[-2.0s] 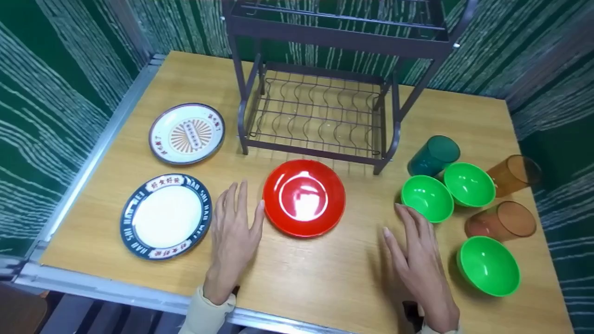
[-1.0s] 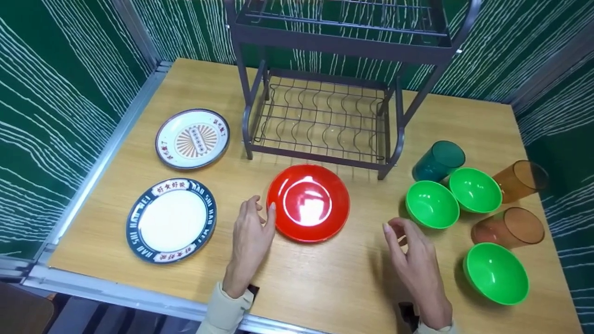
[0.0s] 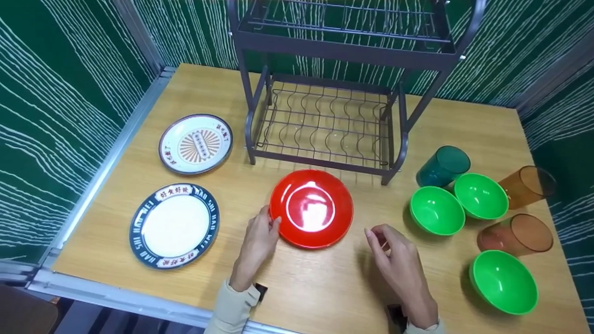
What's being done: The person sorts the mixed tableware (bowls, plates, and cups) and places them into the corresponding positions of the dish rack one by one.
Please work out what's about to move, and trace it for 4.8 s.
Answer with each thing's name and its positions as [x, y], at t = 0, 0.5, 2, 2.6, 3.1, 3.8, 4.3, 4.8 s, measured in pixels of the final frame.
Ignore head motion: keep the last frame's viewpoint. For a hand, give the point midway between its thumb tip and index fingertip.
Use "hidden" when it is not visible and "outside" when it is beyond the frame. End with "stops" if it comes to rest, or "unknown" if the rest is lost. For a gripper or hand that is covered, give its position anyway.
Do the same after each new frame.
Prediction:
red plate: [311, 209] [311, 208] [328, 197] [326, 185] [318, 171] [291, 111] [282, 78] [254, 7]
left hand: [290, 210] [289, 211] [300, 201] [301, 182] [290, 164] [259, 113] [248, 88] [214, 32]
right hand: [378, 231] [374, 231] [374, 217] [373, 208] [368, 207] [363, 220] stops

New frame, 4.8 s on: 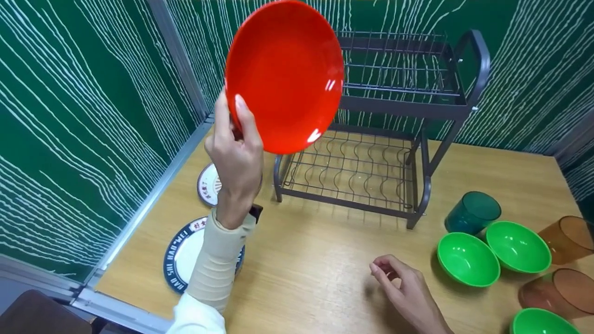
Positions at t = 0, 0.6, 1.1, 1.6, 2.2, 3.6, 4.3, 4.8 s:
red plate: [284, 77] [266, 42] [270, 24] [277, 22] [286, 20] [300, 24] [294, 26] [292, 27]
left hand: [252, 94] [242, 48] [251, 21] [265, 16] [275, 8] [295, 7] [291, 13] [291, 14]

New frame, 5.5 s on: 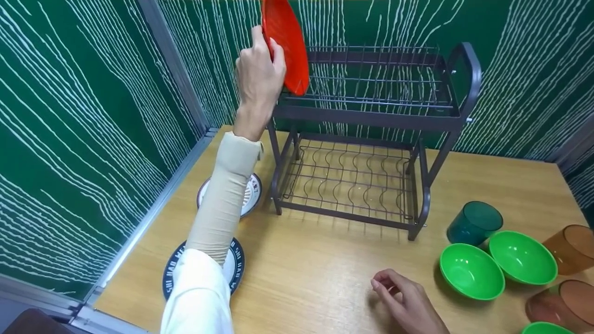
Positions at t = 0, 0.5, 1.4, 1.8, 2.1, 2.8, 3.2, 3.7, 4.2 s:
left hand: [285, 34] [287, 36] [270, 63] [257, 110] [250, 141] [215, 199] [201, 228] [203, 254] [184, 256]
right hand: [383, 279] [382, 278] [381, 278] [378, 282] [378, 282] [374, 285] [377, 288] stops

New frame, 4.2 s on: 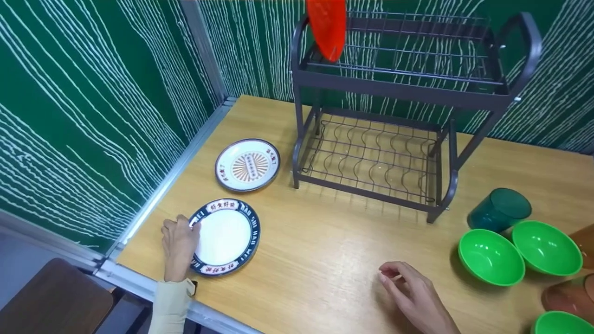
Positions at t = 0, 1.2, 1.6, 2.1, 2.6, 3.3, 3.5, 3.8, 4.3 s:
white plate with wide blue lettered rim: [223, 237] [255, 236] [297, 244] [329, 246] [344, 224] [343, 155] [342, 130] [347, 93] [354, 26]
left hand: [202, 221] [235, 215] [275, 215] [305, 214] [324, 208] [312, 150] [310, 129] [311, 100] [313, 44]
right hand: [390, 269] [359, 251] [356, 244] [374, 234] [393, 219] [393, 212] [378, 221] [371, 226] [370, 230]

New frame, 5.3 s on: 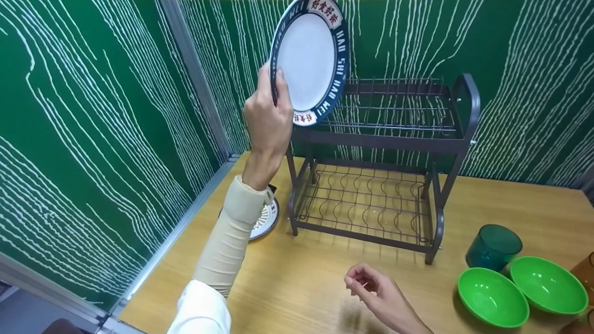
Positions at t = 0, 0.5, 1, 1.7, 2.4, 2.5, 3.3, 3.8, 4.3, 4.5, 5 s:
white plate with wide blue lettered rim: [309, 61] [317, 56] [321, 64] [324, 75] stops
left hand: [291, 67] [308, 52] [320, 57] [324, 61] [317, 59] [317, 59] [323, 60] [315, 68] [299, 110] [294, 123] [281, 153]

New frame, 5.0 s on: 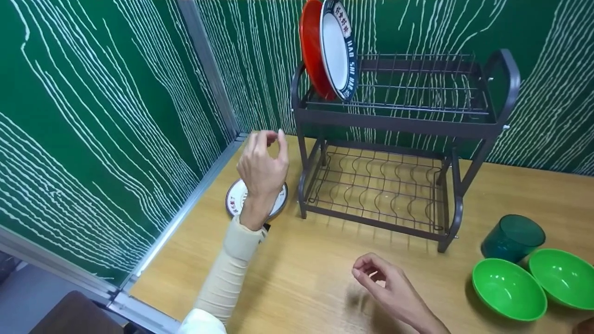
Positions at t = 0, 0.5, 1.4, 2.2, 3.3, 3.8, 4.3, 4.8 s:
white plate with orange sunburst pattern: [256, 199] [256, 199] [256, 199] [256, 199] [258, 197] [255, 193] [248, 191] [250, 210]
left hand: [292, 134] [278, 160] [260, 191] [252, 203] [245, 206] [242, 198] [229, 195] [225, 207]

